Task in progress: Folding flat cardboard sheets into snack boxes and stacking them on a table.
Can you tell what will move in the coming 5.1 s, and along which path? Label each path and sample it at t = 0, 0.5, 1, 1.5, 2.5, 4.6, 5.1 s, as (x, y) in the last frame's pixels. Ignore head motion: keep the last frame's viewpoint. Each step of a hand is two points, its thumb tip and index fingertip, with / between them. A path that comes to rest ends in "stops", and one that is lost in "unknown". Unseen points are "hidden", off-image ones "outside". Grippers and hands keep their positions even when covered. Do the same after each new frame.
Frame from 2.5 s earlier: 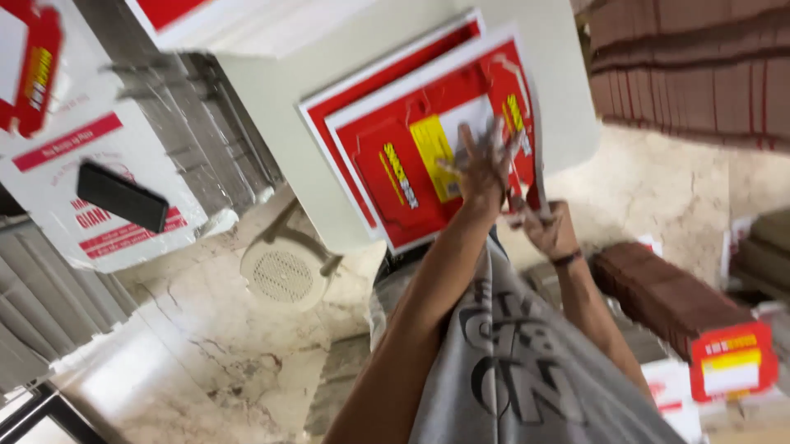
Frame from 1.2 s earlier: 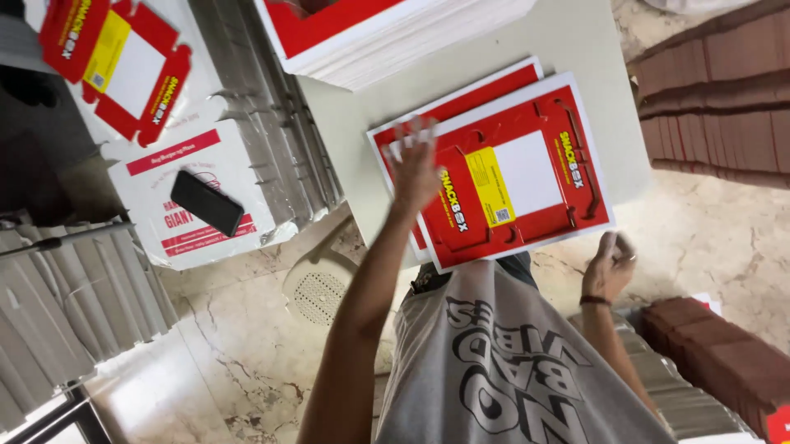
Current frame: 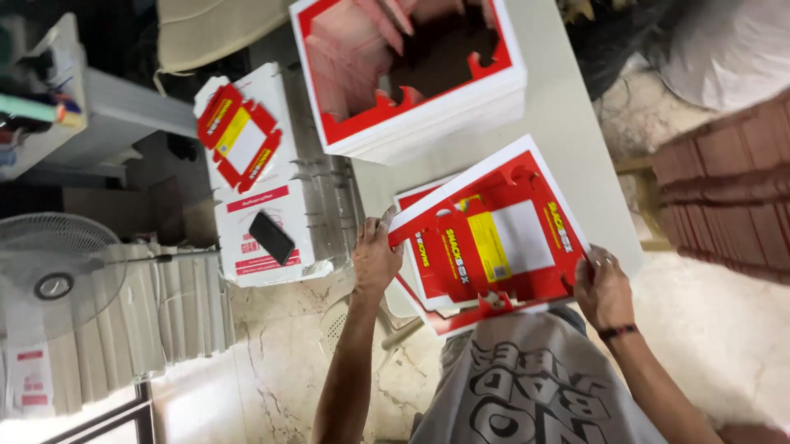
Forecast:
red snack box blank: (504, 244) (504, 244) (504, 244) (504, 244) (557, 212) hidden hidden
red and white cardboard offcut frame: (484, 237) (403, 51) (406, 50) (411, 85) stops
left hand: (401, 243)/(391, 206) (287, 48)/(264, 1) (334, 29)/outside (319, 30)/outside (481, 208)/(464, 201) (329, 251)/(318, 247) (296, 241)/(270, 229)
right hand: (580, 261)/(586, 247) (554, 74)/(561, 56) (490, 38)/(531, 23) (546, 25)/(569, 25) (679, 244)/(677, 233) unknown

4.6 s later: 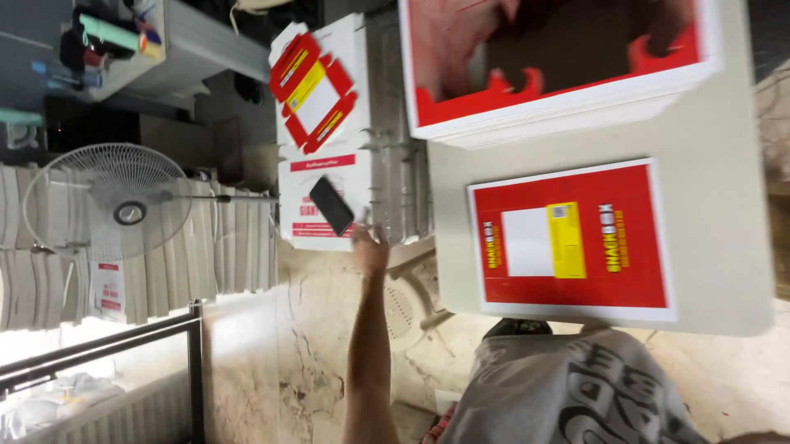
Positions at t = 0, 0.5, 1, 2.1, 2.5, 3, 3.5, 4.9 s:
red snack box blank: (568, 242) (568, 242) (562, 238) (569, 237) (562, 237) (563, 232) (550, 246) (552, 261)
left hand: (386, 229)/(375, 223) (353, 212)/(329, 195) (476, 280)/(464, 254) (511, 291)/(496, 271) (521, 289)/(498, 265) (519, 286)/(499, 267) (482, 279)/(467, 264) (474, 312)/(461, 285)

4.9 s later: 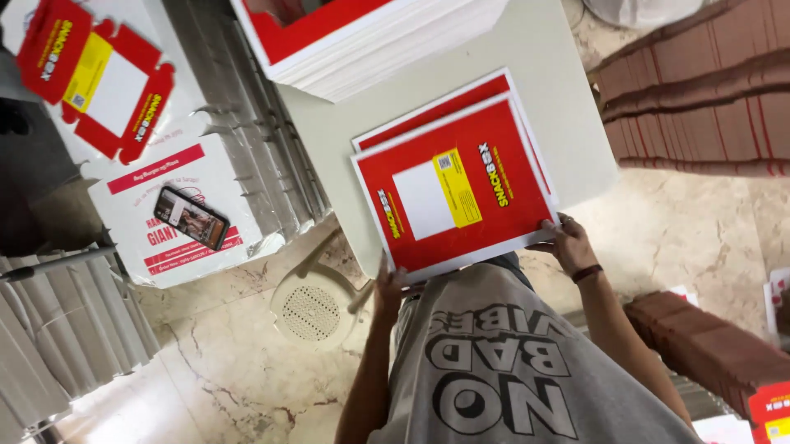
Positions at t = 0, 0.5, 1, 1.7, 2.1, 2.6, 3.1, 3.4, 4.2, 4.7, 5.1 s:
red snack box blank: (454, 191) (455, 201) (459, 194) (460, 193) (460, 197) (460, 193) (476, 184) (476, 186) (481, 171) stops
left hand: (403, 268)/(380, 248) (512, 225)/(509, 169) (509, 221)/(514, 169) (502, 222)/(512, 171) (491, 217)/(516, 176) (480, 238)/(503, 194) (459, 223)/(471, 189) (450, 261)/(454, 212) (456, 235)/(469, 195) (431, 223)/(449, 172) (434, 189)/(425, 155)
right hand: (545, 219)/(543, 212) (535, 228)/(525, 225) (547, 208)/(542, 223) (496, 124)/(508, 147) (562, 137)/(552, 143) (487, 232)/(496, 234) (510, 222)/(508, 231) (463, 261)/(473, 250) (470, 230)/(474, 240) (448, 264)/(449, 259) (471, 255)/(470, 260)

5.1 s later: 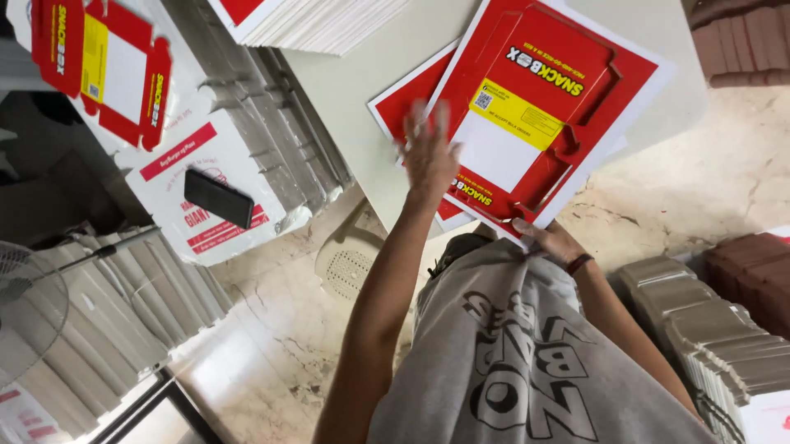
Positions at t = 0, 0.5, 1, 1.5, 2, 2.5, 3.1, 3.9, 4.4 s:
red snack box blank: (525, 117) (475, 174) (467, 163) (464, 154) (481, 149) (512, 133) (516, 128) (513, 139) (512, 138)
left hand: (464, 148)/(449, 109) (456, 248)/(448, 249) (535, 216)/(523, 186) (543, 165)/(550, 105) (494, 170)/(497, 136) (528, 192)/(522, 134) (509, 182)/(521, 133) (414, 142)/(406, 112) (413, 160)/(390, 128)
right hand: (512, 220)/(512, 223) (580, 182)/(577, 193) (568, 185)/(559, 182) (566, 156)/(583, 182) (592, 156)/(603, 170) (545, 187)/(541, 213) (546, 189)/(552, 220) (617, 140)/(628, 125) (632, 135)/(635, 118)

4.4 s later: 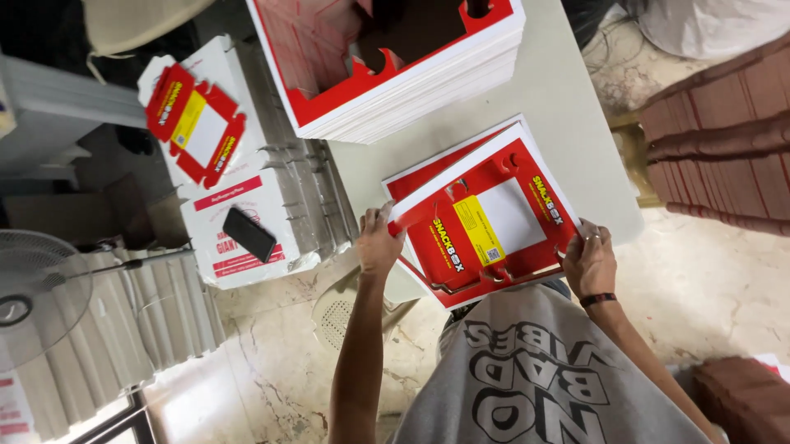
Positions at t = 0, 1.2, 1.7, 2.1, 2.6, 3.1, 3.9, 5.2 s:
red snack box blank: (488, 224) (490, 221) (490, 221) (490, 221) (513, 230) (578, 235) outside outside
red and white cardboard offcut frame: (484, 216) (375, 5) outside (378, 15) stops
red printed snack box sheet: (438, 166) (438, 166) (438, 166) (438, 166) (438, 166) (438, 166) (438, 166) (484, 201)
left hand: (406, 229)/(392, 202) (290, 0)/outside outside (366, 256)/(359, 235) (459, 235)/(429, 227) (494, 206)/(497, 187) outside (449, 257)/(408, 253)
right hand: (575, 238)/(579, 225) outside outside (558, 193)/(582, 171) (576, 219)/(586, 206) (676, 274)/(675, 260) outside (575, 218)/(589, 196)

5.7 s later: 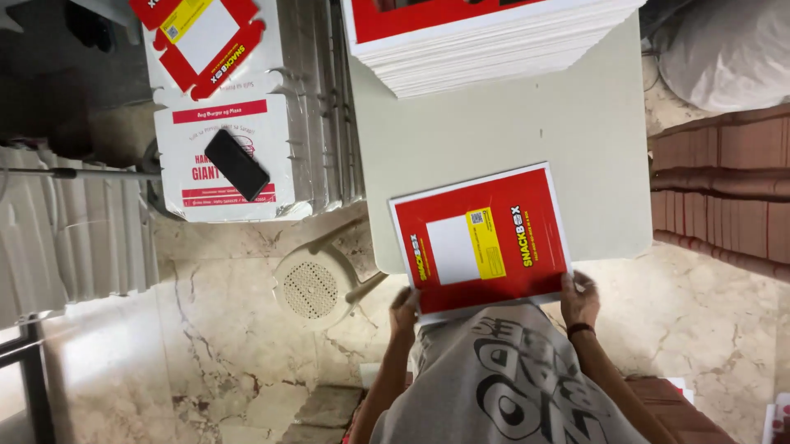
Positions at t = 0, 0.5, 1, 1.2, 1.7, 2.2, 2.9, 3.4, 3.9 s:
red printed snack box sheet: (481, 244) (489, 201) (486, 197) (481, 208) (474, 226) (469, 226) (477, 225) (482, 212) (500, 211)
left hand: (419, 288)/(416, 283) (371, 226)/(369, 231) (348, 210)/(378, 219) (387, 264)/(390, 253) (529, 256)/(531, 200) (529, 253)/(538, 202) (530, 242)/(539, 196) (488, 244)/(525, 215) (495, 231)/(532, 207)
right hand: (569, 271)/(580, 267) (598, 212)/(589, 221) (631, 186)/(610, 198) (568, 262)/(579, 241) (550, 263)/(543, 268) (555, 209)/(551, 226) (534, 151)/(544, 176) (562, 270)/(541, 280) (527, 245)/(534, 241)

